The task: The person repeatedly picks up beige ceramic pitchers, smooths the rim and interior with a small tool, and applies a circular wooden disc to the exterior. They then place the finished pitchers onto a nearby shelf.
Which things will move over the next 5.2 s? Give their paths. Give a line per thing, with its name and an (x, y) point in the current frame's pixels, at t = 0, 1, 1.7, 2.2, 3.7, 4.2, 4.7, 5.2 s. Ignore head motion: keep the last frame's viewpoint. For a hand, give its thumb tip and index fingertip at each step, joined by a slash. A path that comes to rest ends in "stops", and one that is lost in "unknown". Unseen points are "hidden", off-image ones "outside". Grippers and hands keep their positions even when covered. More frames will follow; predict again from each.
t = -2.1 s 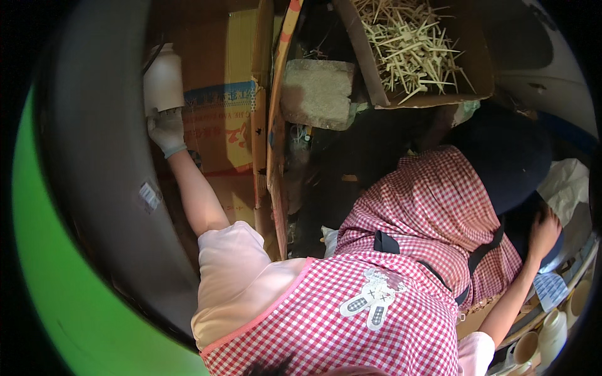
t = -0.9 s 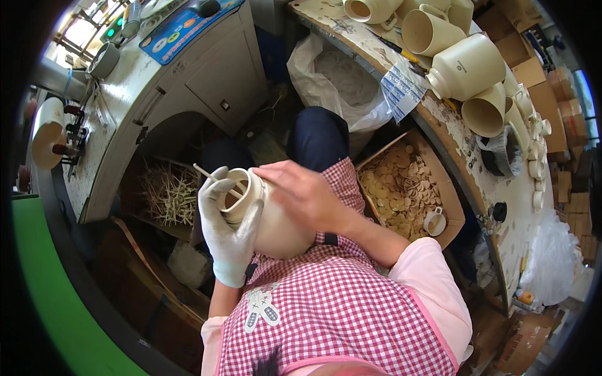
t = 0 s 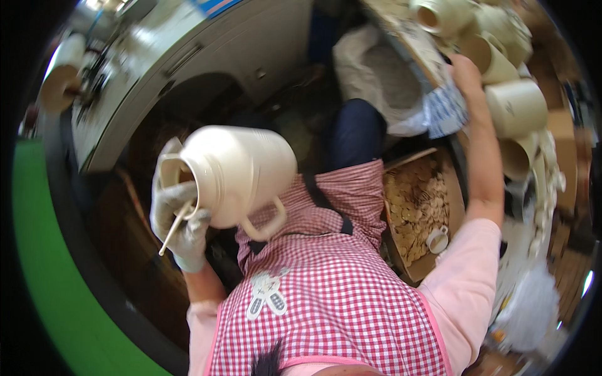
beige pitcher with handle: (235, 175) (228, 178) (222, 186) (150, 179) (199, 187) (210, 176) (212, 172) (178, 162)
beige pitcher with handle: (62, 75) (62, 75) (62, 75) (62, 75) outside outside hidden hidden
yellow-handled trimming knife: hidden (240, 163) (301, 211) hidden hidden hidden hidden (449, 68)
beige plastic sprue stick: (177, 226) (226, 202) (264, 229) hidden hidden hidden hidden hidden
left hand: (216, 213)/(196, 182) (248, 200)/(228, 180) (267, 208)/(255, 205) (144, 175)/(108, 173) (146, 183)/(160, 172) (147, 165)/(166, 157) (146, 158)/(166, 151) (123, 176)/(118, 162)
right hand: (452, 62)/(450, 56) (271, 172)/(272, 152) (279, 196)/(303, 217) (391, 80)/(388, 72) outside outside outside (396, 85)/(396, 84)

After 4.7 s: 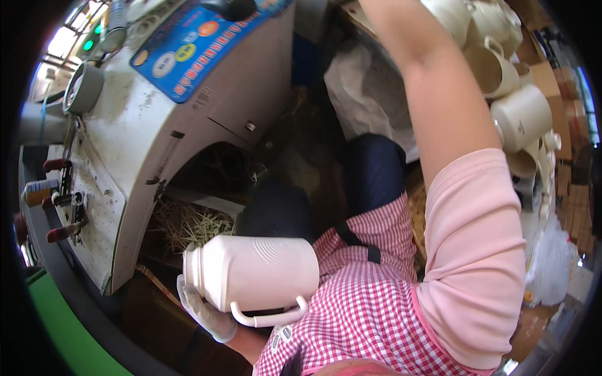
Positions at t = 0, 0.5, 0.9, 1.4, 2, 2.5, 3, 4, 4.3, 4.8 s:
beige pitcher with handle: (254, 274) (217, 279) (231, 268) (253, 287) (268, 293) (267, 278) (266, 281) (332, 222) stops
translucent white sealing ring: hidden hidden hidden (398, 135) (288, 298) hidden hidden hidden hidden hidden
left hand: (182, 287)/(195, 265) (177, 323)/(154, 301) (208, 288)/(179, 281) (278, 289)/(201, 296) (315, 288)/(263, 289) (309, 282)/(267, 277) (323, 283)/(290, 273) (310, 260)/(316, 241) (310, 260)/(315, 239) (339, 265)/(331, 240)
right hand: outside (390, 97)/(389, 96) (385, 98)/(385, 94) (402, 152)/(397, 144) (313, 300)/(294, 301) (307, 293)/(287, 287) (318, 296)/(309, 283) (410, 196)/(413, 193) (407, 196)/(408, 198) (360, 250)/(356, 246)

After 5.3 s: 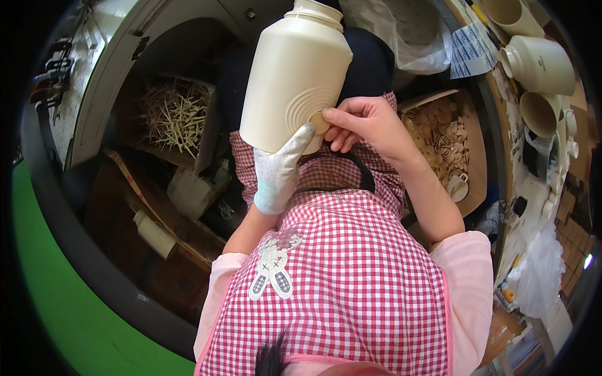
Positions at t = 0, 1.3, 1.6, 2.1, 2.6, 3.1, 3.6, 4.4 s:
beige pitcher with handle: (296, 83) (272, 78) (272, 79) (273, 72) (299, 65) (276, 69) (274, 68) (294, 71)
yellow-handled trimming knife: (477, 11) (477, 11) (477, 11) outside outside (425, 76) (308, 76) (397, 98)
round wooden disc: (320, 122) (284, 108) (282, 108) (268, 103) (276, 89) (274, 69) (288, 65) (292, 76)
left hand: (308, 123)/(297, 102) (275, 123)/(270, 99) (271, 122)/(270, 99) (273, 115)/(262, 89) (276, 95)/(275, 71) (252, 90)/(263, 73) (273, 85)/(278, 74) (277, 89)/(287, 82)
right hand: (326, 114)/(329, 124) (279, 95)/(314, 67) (291, 102)/(319, 73) (284, 109)/(314, 79) outside (398, 28)/(373, 24) (327, 96)/(295, 63) (380, 34)/(372, 13)

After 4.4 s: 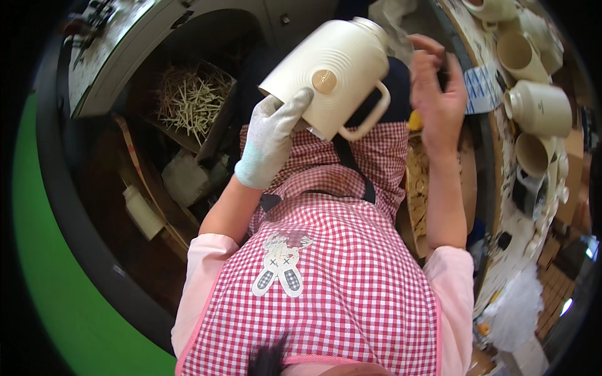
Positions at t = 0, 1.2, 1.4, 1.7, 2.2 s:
beige pitcher with handle: (326, 77) (163, 38) hidden hidden hidden
round wooden disc: (324, 81) (191, 59) hidden hidden hidden
left hand: (310, 87)/(316, 86) (127, 96)/(128, 87) unknown
right hand: (409, 60)/(405, 42) (455, 18)/(461, 13) (470, 31)/(475, 23) (446, 32)/(442, 22) (418, 59)/(413, 52)

